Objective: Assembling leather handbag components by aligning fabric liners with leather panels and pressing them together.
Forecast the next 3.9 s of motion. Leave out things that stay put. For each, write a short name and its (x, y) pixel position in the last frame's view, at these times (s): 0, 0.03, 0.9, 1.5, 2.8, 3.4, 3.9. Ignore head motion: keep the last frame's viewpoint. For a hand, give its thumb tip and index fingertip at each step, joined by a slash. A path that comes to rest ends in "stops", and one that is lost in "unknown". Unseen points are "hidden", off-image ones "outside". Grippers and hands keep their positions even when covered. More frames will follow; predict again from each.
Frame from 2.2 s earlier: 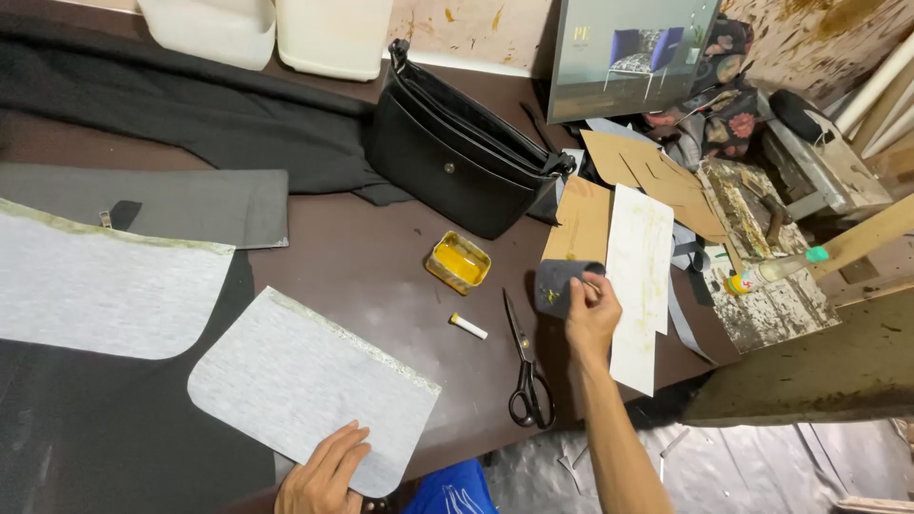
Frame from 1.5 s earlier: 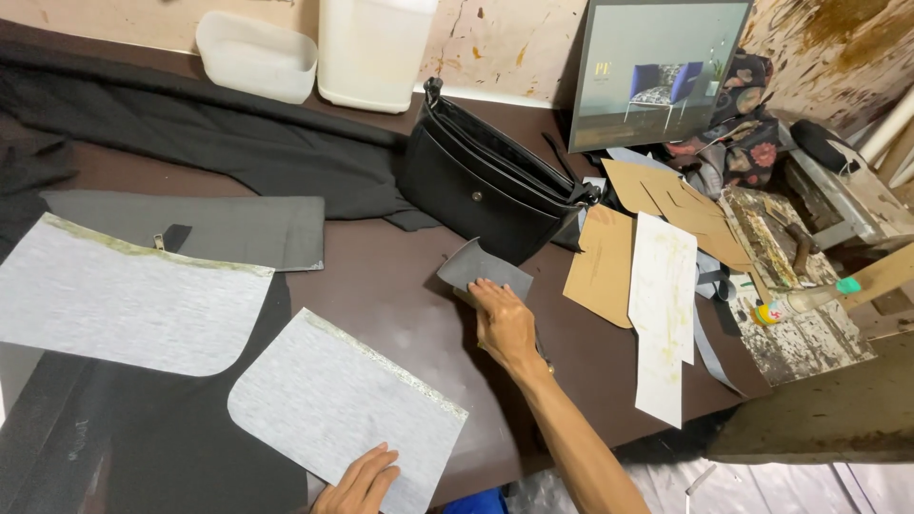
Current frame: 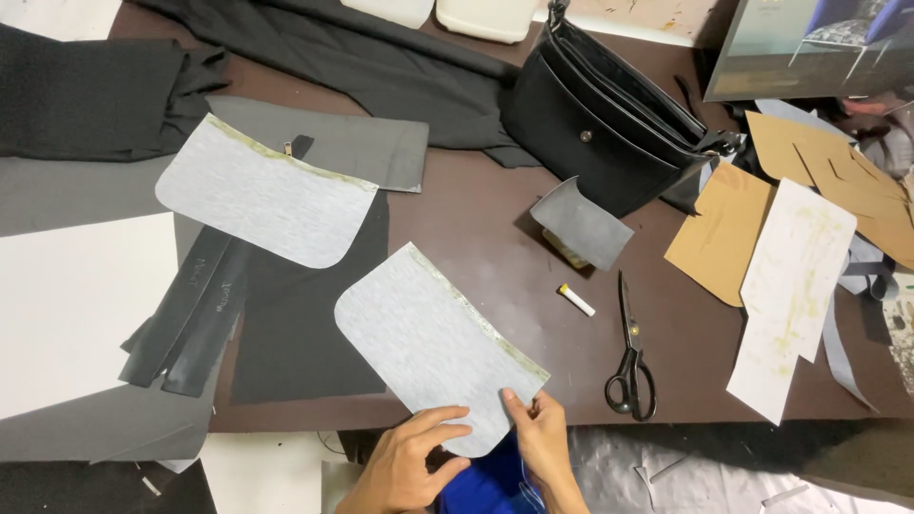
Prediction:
light grey liner panel with glued edge: (438, 347) (437, 347) (460, 349) (452, 364) (453, 363) (421, 356) (420, 360)
left hand: (467, 462)/(472, 432) (463, 453)/(467, 421) (376, 321)/(369, 308) (362, 352)/(355, 342) (364, 353)/(355, 343) (335, 365)/(317, 344) (331, 369)/(309, 340)
right hand: (506, 390)/(503, 395) (508, 391)/(515, 402) (537, 366)/(537, 362) (537, 369)/(537, 372) (536, 369)/(536, 371) (510, 324)/(514, 322) (508, 330)/(524, 317)

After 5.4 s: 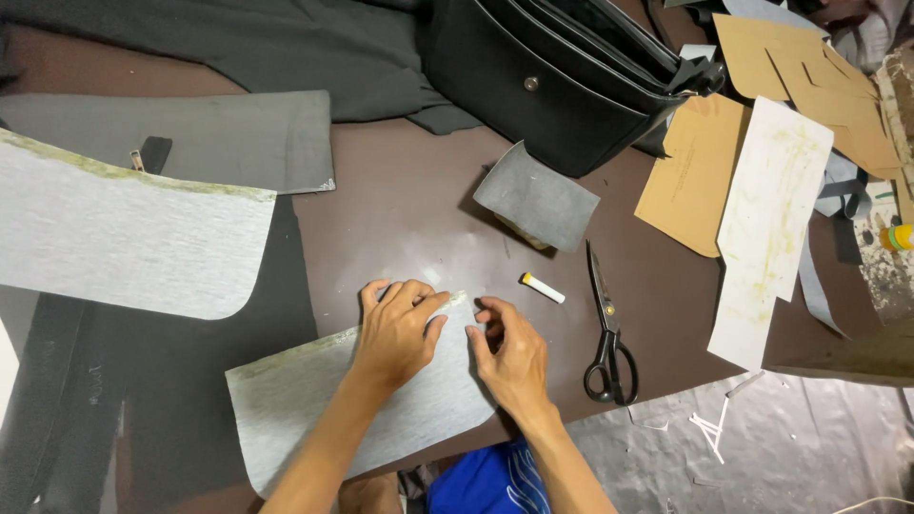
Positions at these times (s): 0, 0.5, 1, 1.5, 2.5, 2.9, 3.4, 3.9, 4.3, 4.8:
right hand: (471, 329)/(482, 302) (468, 323)/(474, 286) (470, 311)/(462, 293) (473, 311)/(464, 298) (474, 308)/(465, 299) (486, 305)/(477, 293) (483, 312)/(469, 304) (479, 296)/(485, 307) (466, 298)/(477, 309) (466, 297)/(475, 309)

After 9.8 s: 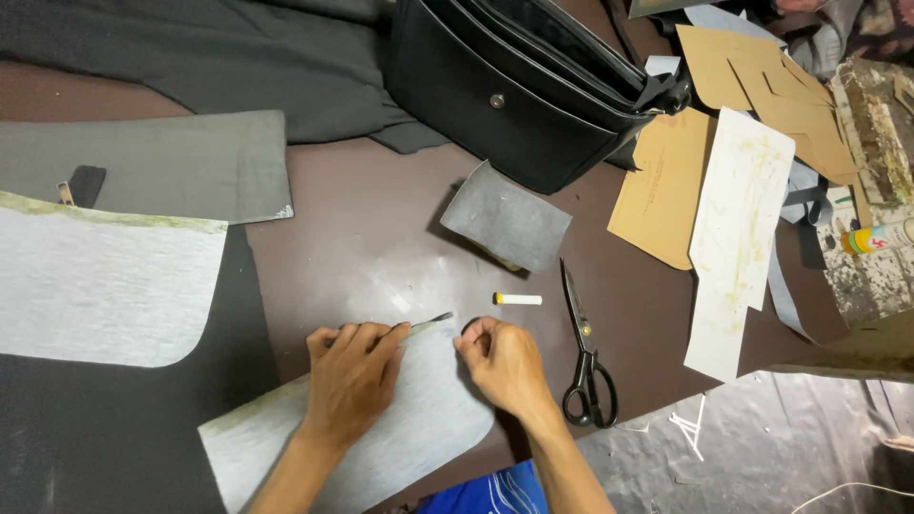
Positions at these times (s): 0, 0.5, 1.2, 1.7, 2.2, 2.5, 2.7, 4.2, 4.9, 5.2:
light grey liner panel with glued edge: (347, 427) (361, 424) (366, 409) (367, 404) (368, 404) (370, 405) (370, 402) (370, 403) stops
left hand: (395, 342)/(406, 332) (420, 325)/(433, 313) (427, 328)/(433, 312) (423, 330)/(433, 311) (419, 332)/(435, 313) (417, 334)/(435, 313) (418, 334)/(436, 313) (417, 334)/(434, 310) (423, 331)/(434, 314) (427, 332)/(433, 317)
right hand: (459, 340)/(464, 355) (462, 329)/(465, 310) (459, 328)/(455, 302) (459, 328)/(455, 303) (466, 326)/(465, 302) (465, 310)/(475, 332) (452, 299)/(479, 329) (454, 286)/(476, 296) (524, 301)/(527, 280) (516, 309)/(521, 284)

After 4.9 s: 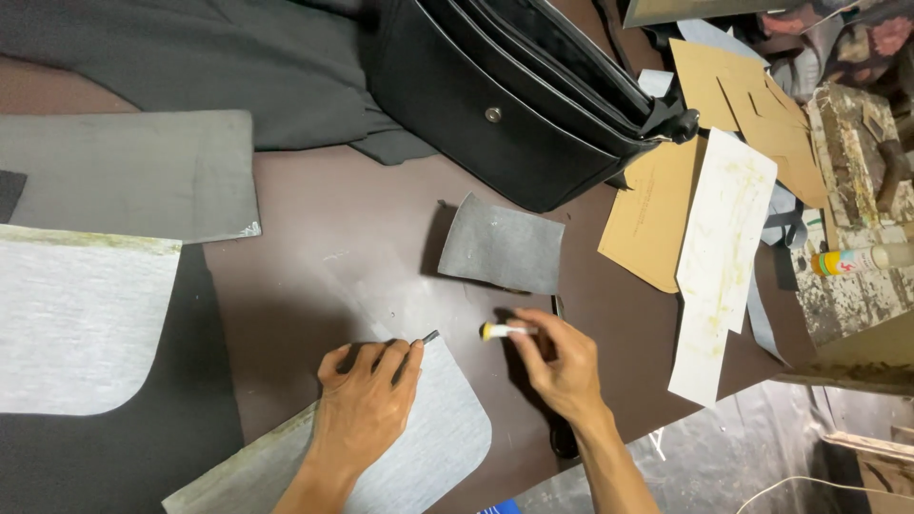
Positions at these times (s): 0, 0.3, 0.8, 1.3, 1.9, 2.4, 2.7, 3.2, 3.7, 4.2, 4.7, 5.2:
small white tube with yellow tip: (504, 331) (508, 331) (532, 247) (521, 260) stops
right hand: (514, 335)/(518, 313) (504, 343)/(509, 314) (534, 259)/(541, 253) (433, 328)/(453, 352) (431, 329)/(448, 349) (428, 333)/(448, 351) (429, 333)/(449, 350) (428, 331)/(449, 349) (424, 334)/(448, 349) (430, 327)/(450, 343) (449, 355)/(437, 334) (446, 357)/(430, 337)

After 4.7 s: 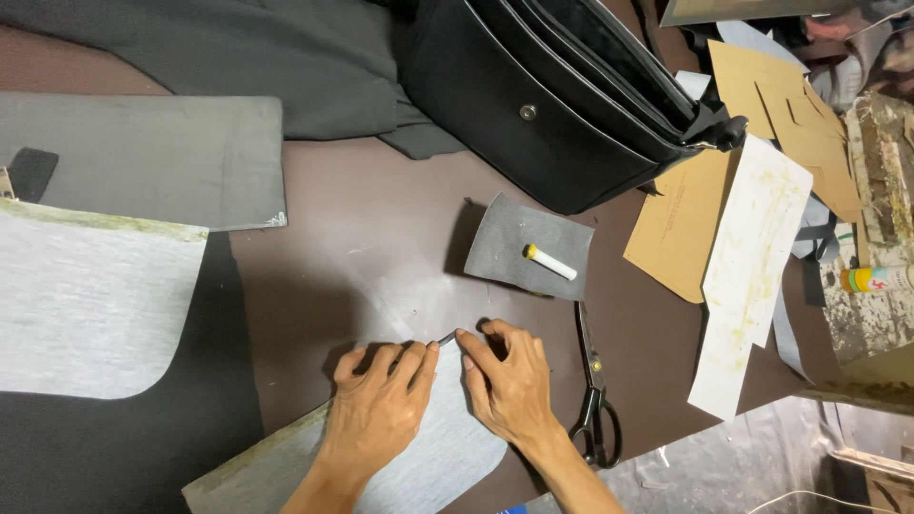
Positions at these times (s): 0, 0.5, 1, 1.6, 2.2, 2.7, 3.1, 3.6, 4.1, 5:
left hand: (412, 375)/(431, 348) (414, 375)/(430, 347) (414, 373)/(431, 347) (408, 373)/(425, 352) (412, 373)/(421, 354) (405, 376)/(422, 351) (405, 377)/(422, 352) (406, 378)/(421, 352) (406, 376)/(417, 357) (396, 383)/(411, 361)
right hand: (472, 354)/(461, 333) (469, 357)/(454, 336) (467, 358)/(454, 336) (468, 357)/(452, 339) (463, 360)/(448, 340) (460, 360)/(447, 340) (459, 360)/(449, 342) (457, 358)/(447, 341) (457, 358)/(443, 343) (455, 358)/(437, 349)

